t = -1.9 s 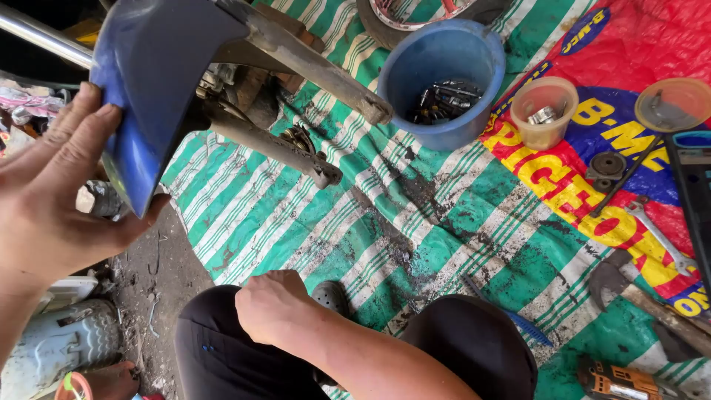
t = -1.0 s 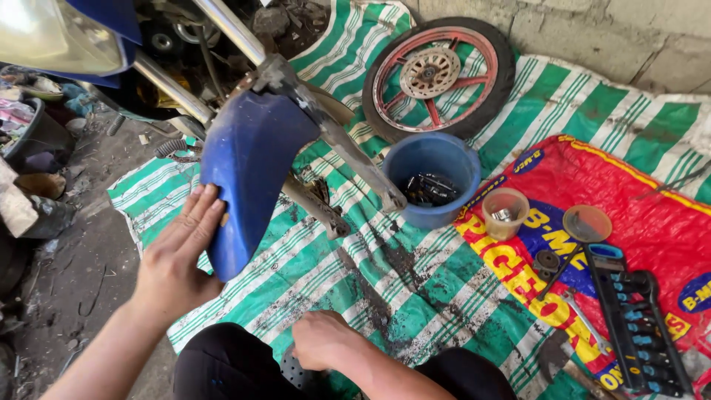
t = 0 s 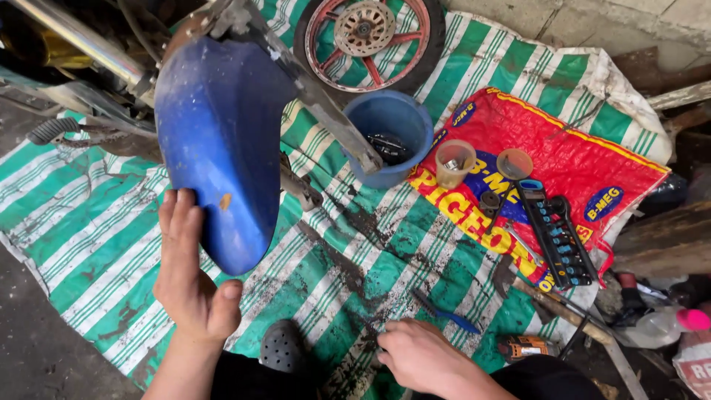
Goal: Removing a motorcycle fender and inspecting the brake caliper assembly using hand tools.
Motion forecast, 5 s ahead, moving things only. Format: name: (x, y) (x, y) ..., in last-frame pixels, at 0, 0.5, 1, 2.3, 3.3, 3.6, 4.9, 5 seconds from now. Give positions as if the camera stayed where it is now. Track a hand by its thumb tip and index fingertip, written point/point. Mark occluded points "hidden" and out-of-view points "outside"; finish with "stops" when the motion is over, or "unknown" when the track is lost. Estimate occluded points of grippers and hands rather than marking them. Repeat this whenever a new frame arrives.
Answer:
metal T-handle socket wrench: (577, 333) (577, 333) (577, 333) (577, 333) (577, 333) (577, 333) (585, 260) (576, 231)
left hand: (236, 281)/(202, 207) (259, 269)/(250, 249) (307, 322)/(303, 285) (303, 352)/(301, 310) (238, 371)/(248, 348) (241, 335)/(246, 337) (337, 341)/(339, 302) (337, 341)/(339, 305)
right hand: (384, 356)/(392, 358) (389, 371)/(398, 371) (392, 362)/(395, 358) (540, 306)/(533, 294) (541, 276)/(538, 272) (617, 360)/(615, 350) (587, 329)/(583, 309) (573, 315)/(573, 285)

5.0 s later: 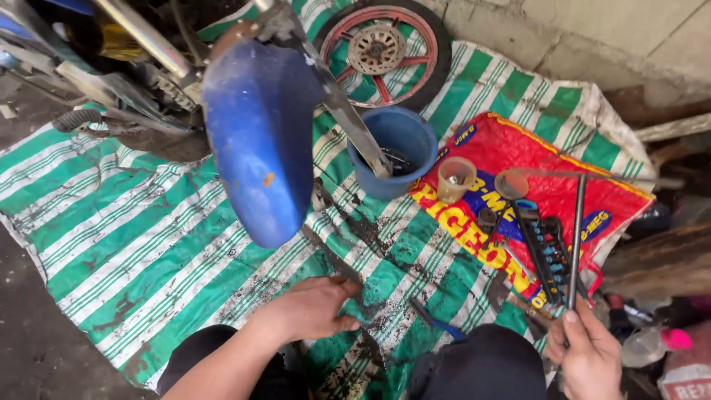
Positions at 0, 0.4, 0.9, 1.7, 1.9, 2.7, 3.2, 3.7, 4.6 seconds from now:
blue front fender with fork assembly: (261, 139) (280, 134) (271, 142) (281, 140) (283, 142) (278, 144) (277, 142) (275, 142) (288, 138)
metal T-handle socket wrench: (577, 242) (457, 137) (399, 146) (398, 157) (383, 158) (387, 119) (406, 118) (440, 111) (477, 228)
left hand: (350, 325)/(352, 292) (333, 245)/(286, 217) (300, 256)/(270, 201) (304, 258)/(275, 204) (304, 260)/(276, 205) (303, 259)/(275, 204) (301, 257)/(274, 203) (302, 252)/(274, 200) (302, 252)/(238, 194)
right hand: (568, 319)/(570, 291) (444, 227)/(449, 195) (397, 226)/(407, 199) (396, 220)/(407, 197) (392, 221)/(398, 198) (378, 199)/(388, 169) (382, 196)/(387, 171) (412, 201)/(419, 172) (486, 244)/(474, 232)

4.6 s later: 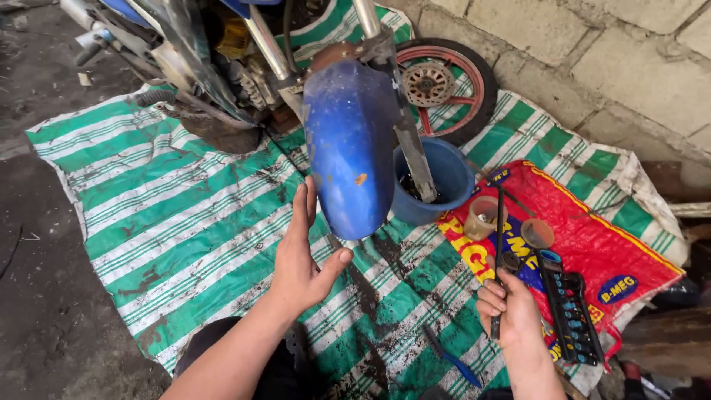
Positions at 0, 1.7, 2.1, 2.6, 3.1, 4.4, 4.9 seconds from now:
blue front fender with fork assembly: (350, 144) (409, 105) (426, 92) (451, 85) (463, 88) (455, 88) (423, 103)
left hand: (349, 249)/(302, 187) (474, 222)/(459, 153) (474, 219)/(482, 161) (390, 164)/(395, 142) (307, 131)/(309, 113) (314, 132)/(309, 106) (317, 128)/(292, 94)
right hand: (502, 272)/(491, 260) (554, 310)/(564, 311) (519, 113)/(542, 67) (527, 74)/(539, 53) (539, 63)/(548, 55) (536, 73)/(553, 53) (466, 133)/(511, 89)

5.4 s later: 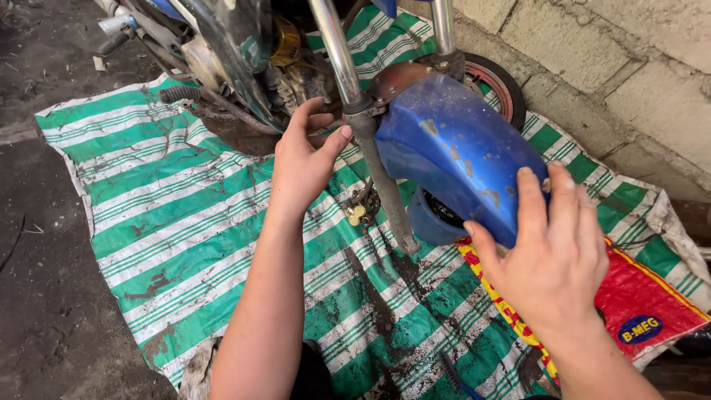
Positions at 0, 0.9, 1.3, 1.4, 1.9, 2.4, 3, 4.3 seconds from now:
blue front fender with fork assembly: (461, 153) (416, 172) (438, 160) (443, 160) (477, 162) (505, 104) (494, 82) (487, 78)
left hand: (345, 135)/(321, 103) (332, 135)/(314, 107) (327, 130)/(315, 112) (327, 129)/(317, 111) (338, 125)/(332, 110) (363, 149)/(338, 110) (358, 173)/(330, 118) (356, 164)/(338, 115)
right hand: (472, 217)/(527, 169) (405, 254)/(437, 204) (454, 246)/(477, 192) (462, 246)/(483, 190) (527, 254)/(541, 188) (628, 149)/(637, 108) (513, 144)/(554, 113) (560, 125)/(605, 81)

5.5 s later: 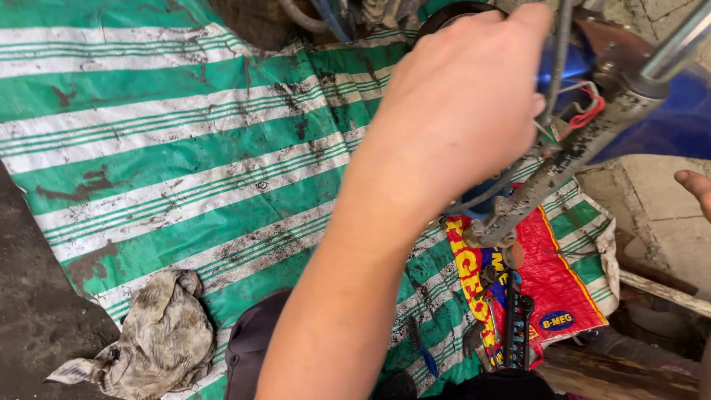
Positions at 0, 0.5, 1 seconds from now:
blue front fender with fork assembly: (661, 120) (621, 115) (700, 108)
left hand: (520, 103)/(525, 34) (535, 68)/(534, 27) (562, 100)/(566, 56)

